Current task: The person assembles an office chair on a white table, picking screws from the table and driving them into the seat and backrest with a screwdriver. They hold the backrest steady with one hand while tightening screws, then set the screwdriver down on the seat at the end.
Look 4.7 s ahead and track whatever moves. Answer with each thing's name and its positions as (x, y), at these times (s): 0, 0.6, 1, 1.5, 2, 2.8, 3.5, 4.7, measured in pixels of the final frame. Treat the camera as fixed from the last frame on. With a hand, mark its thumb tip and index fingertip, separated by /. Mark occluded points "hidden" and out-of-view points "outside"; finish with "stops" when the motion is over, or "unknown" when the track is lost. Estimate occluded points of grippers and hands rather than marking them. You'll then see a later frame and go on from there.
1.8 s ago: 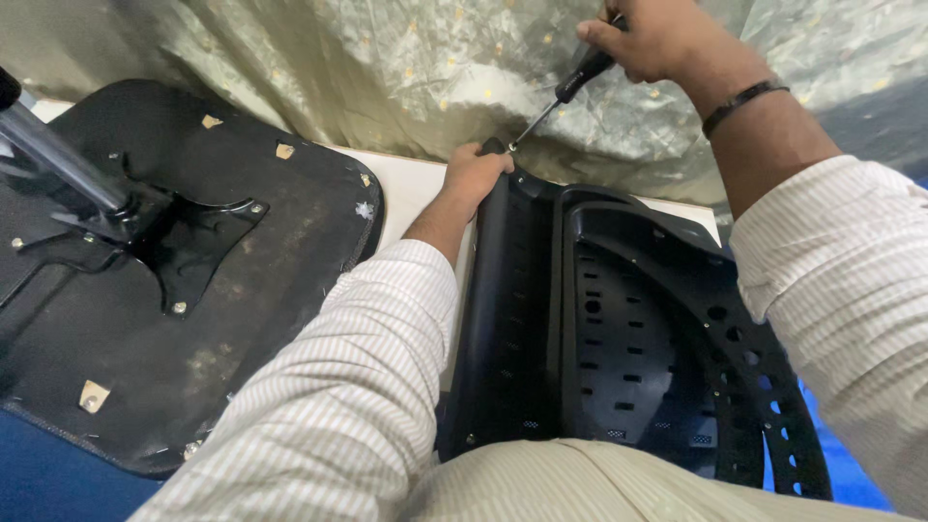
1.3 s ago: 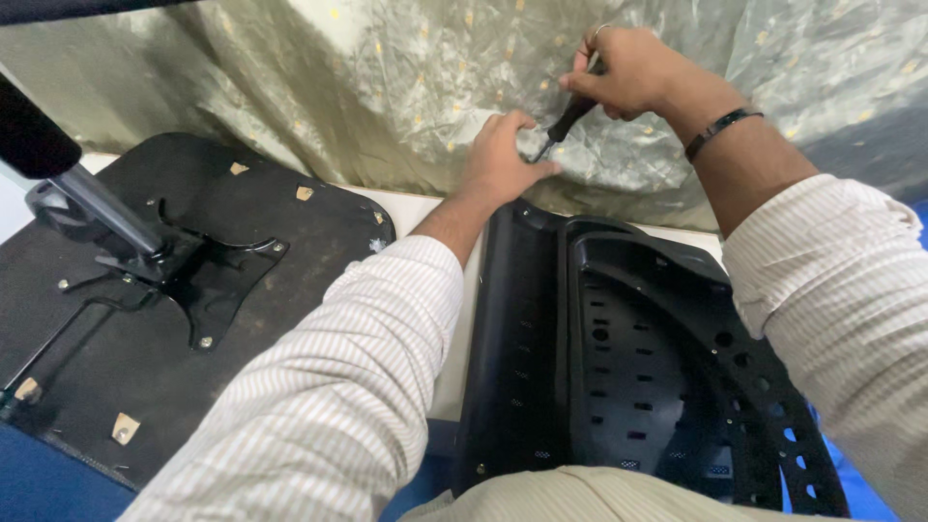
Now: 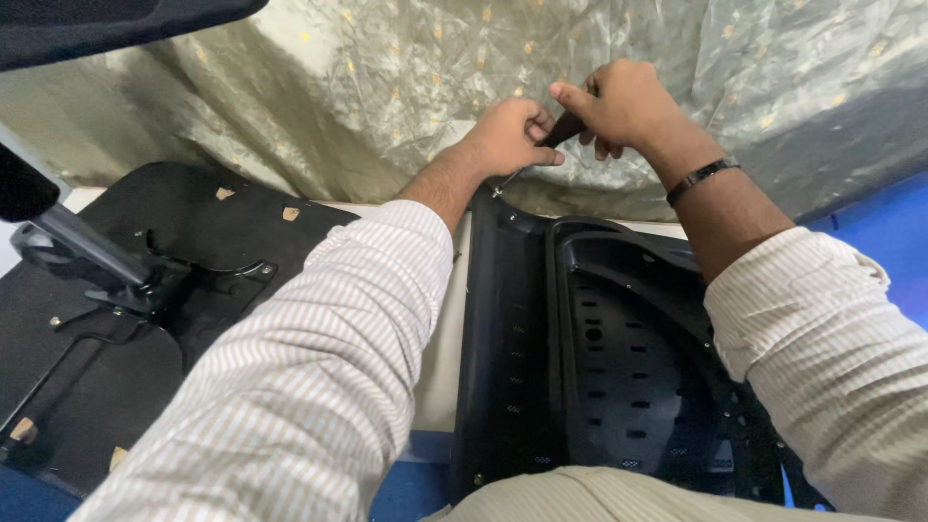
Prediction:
right hand: (564, 96)/(588, 123) (562, 117)/(574, 112) (548, 116)/(564, 109) (558, 128)/(569, 118) (554, 115)/(563, 114) (549, 123)/(552, 110) (555, 128)/(566, 111) (553, 135)/(564, 118)

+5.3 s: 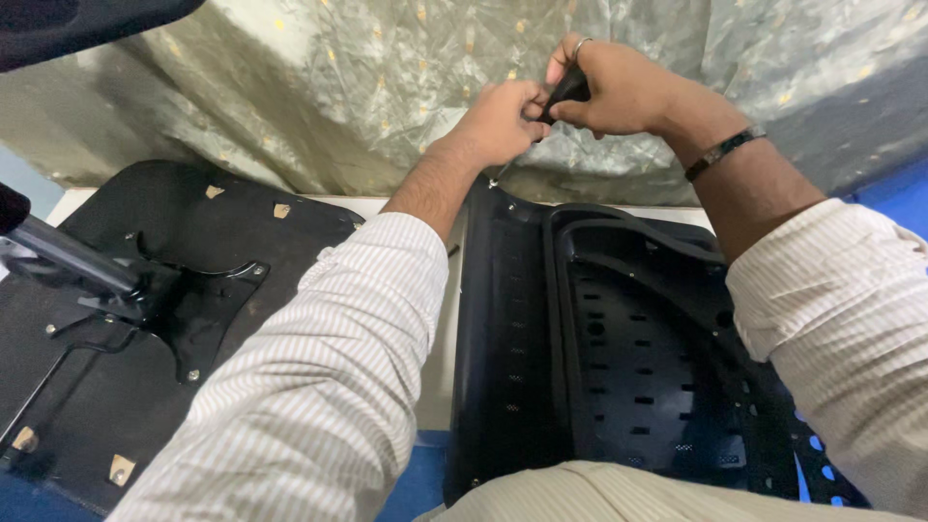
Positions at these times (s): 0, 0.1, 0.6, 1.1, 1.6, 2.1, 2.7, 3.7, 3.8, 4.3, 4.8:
black-handled screwdriver: (544, 120) (545, 119) (548, 121) (533, 131) (537, 134) (540, 130) (541, 129) (534, 123) (536, 120) (524, 120) (544, 122)
left hand: (549, 133)/(543, 111) (546, 132)/(542, 112) (545, 137)/(536, 113) (484, 192)/(486, 191) (488, 191)/(487, 195) (491, 193)/(489, 198) (496, 193)/(495, 197) (498, 205)/(495, 199) (498, 206)/(494, 199) (504, 218)/(506, 208) (506, 216)/(499, 205)
right hand: (550, 101)/(558, 86) (553, 93)/(569, 89) (552, 100)/(566, 77) (554, 127)/(549, 97) (551, 98)/(568, 94) (550, 115)/(559, 92) (561, 87)/(585, 103) (550, 107)/(552, 79) (547, 104)/(564, 80) (523, 76)/(573, 86) (552, 84)/(596, 96)

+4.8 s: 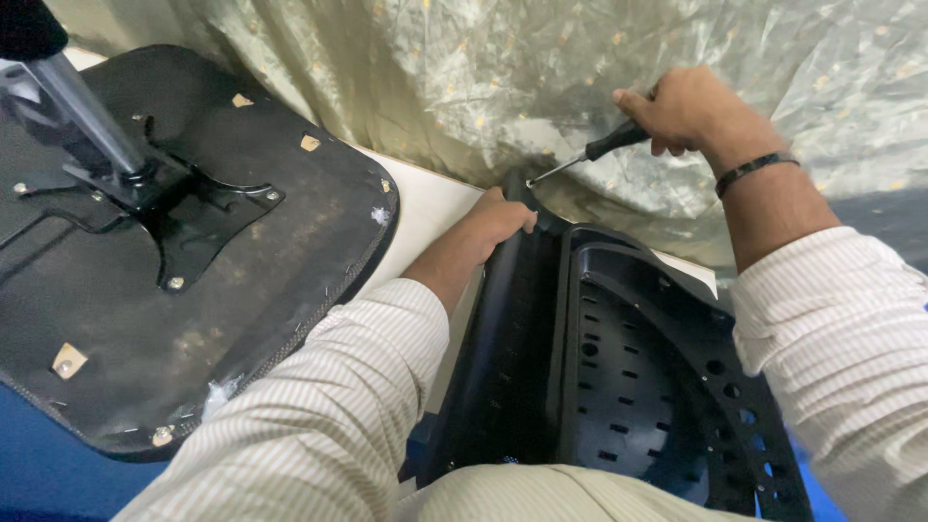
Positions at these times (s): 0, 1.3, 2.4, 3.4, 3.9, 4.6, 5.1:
black-handled screwdriver: (600, 146) (589, 130) (590, 125) (598, 146) (592, 156) (596, 145) (597, 142)
left hand: (533, 223)/(528, 211) (532, 221)/(508, 197) (538, 216)/(514, 194) (601, 160)/(601, 136) (593, 170)/(595, 144) (593, 153)/(600, 138) (598, 165)/(595, 139)
right hand: (623, 113)/(657, 138) (606, 124)/(612, 101) (602, 98)/(627, 101) (618, 119)/(626, 116) (609, 140)/(631, 143) (615, 138)/(629, 109) (613, 114)/(640, 115)

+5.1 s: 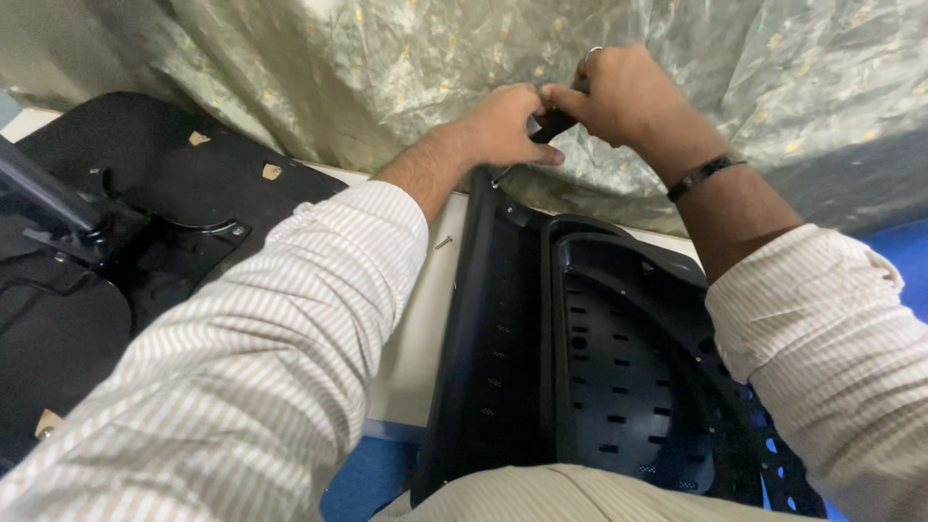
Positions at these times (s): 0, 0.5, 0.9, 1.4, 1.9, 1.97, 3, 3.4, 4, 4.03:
black-handled screwdriver: (548, 129) (559, 118) (566, 116) (556, 114) (556, 148) (560, 147) (597, 226) hidden hidden hidden
small silver screw: (444, 242) (444, 242) (444, 242) (444, 242) (444, 242) (448, 238) (515, 176) hidden hidden hidden
left hand: (553, 153)/(546, 126) (562, 141)/(558, 116) (569, 136)/(572, 87) (555, 126)/(551, 105) (442, 209)/(439, 200) (444, 233)/(435, 222) (504, 174)/(489, 151) (486, 191)/(495, 205) (485, 191)/(491, 213) (486, 191)/(490, 213)
right hand: (558, 99)/(587, 95) (561, 86)/(597, 79) (570, 80)/(604, 93) (569, 95)/(580, 73) (574, 122)/(611, 135) (579, 124)/(608, 124) (530, 176)/(540, 179) (513, 206)/(519, 200) (513, 209)/(525, 200) (514, 209)/(529, 201)

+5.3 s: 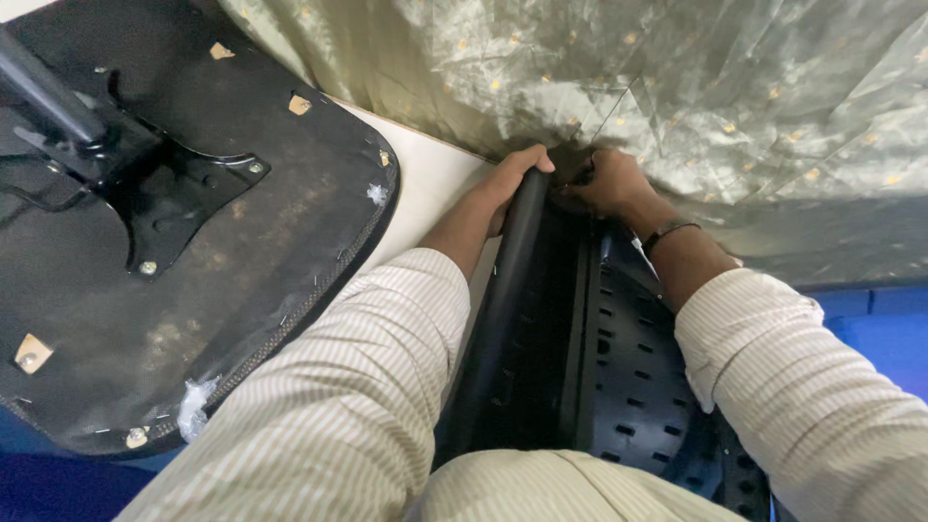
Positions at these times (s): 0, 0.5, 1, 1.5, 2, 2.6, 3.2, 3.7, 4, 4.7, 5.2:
black-handled screwdriver: (628, 229) (646, 230) (691, 192) (688, 168) (663, 166) (666, 179) (661, 147) (663, 139) (667, 136) (671, 139) (673, 142)
small silver screw: (563, 187) (563, 189) (579, 174) (566, 183) (563, 185) (564, 182) (584, 177) (589, 175) (595, 173) (601, 171) (592, 175)
left hand: (550, 164)/(534, 188) (554, 162)/(534, 143) (565, 179)/(580, 156) (556, 182)/(564, 168) (555, 185)/(563, 171) (559, 184)/(562, 169) (646, 172)/(658, 141) (649, 162)/(652, 140) (654, 153)/(665, 132) (649, 152)/(673, 133) (661, 167)/(682, 125)
right hand: (564, 191)/(588, 183) (600, 167)/(604, 166) (704, 156)/(728, 137) (717, 145)/(750, 137) (683, 149)/(713, 140) (688, 181)/(718, 165) (688, 132)/(701, 139) (685, 125)/(698, 115) (698, 116)/(714, 101) (698, 118)/(721, 88) (704, 115)/(718, 128)

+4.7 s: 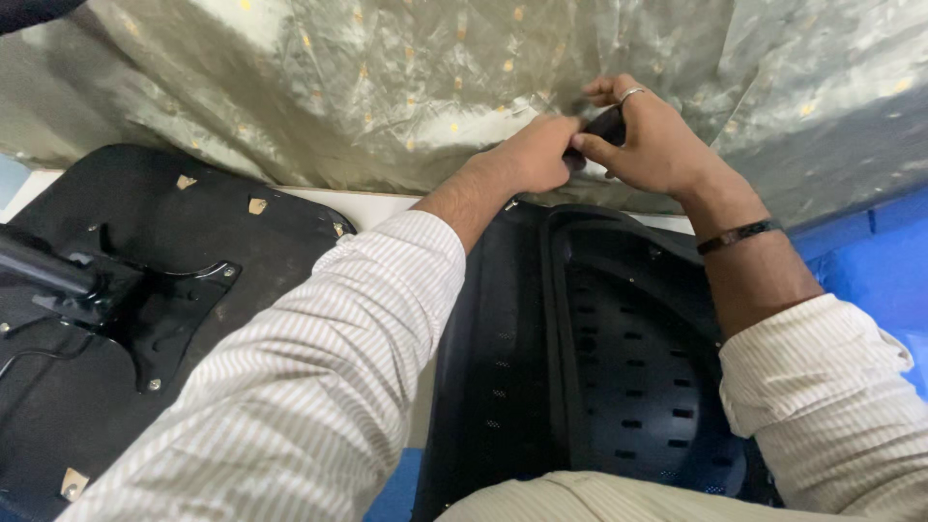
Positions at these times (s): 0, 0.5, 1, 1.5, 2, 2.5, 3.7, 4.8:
black-handled screwdriver: (576, 151) (580, 152) (575, 149) (575, 159) (576, 152) (576, 147) (565, 155) (561, 166)
left hand: (568, 165)/(583, 141) (581, 175)/(585, 132) (580, 173)/(587, 129) (572, 174)/(584, 128) (576, 178)/(574, 139) (577, 167)/(572, 121) (574, 171)/(576, 134) (517, 198)/(496, 150)
right hand: (578, 130)/(591, 96) (591, 122)/(614, 126) (583, 136)/(595, 119) (586, 143)/(605, 124) (585, 136)/(601, 121) (585, 138)/(597, 117) (582, 144)/(584, 130) (572, 133)/(586, 114)

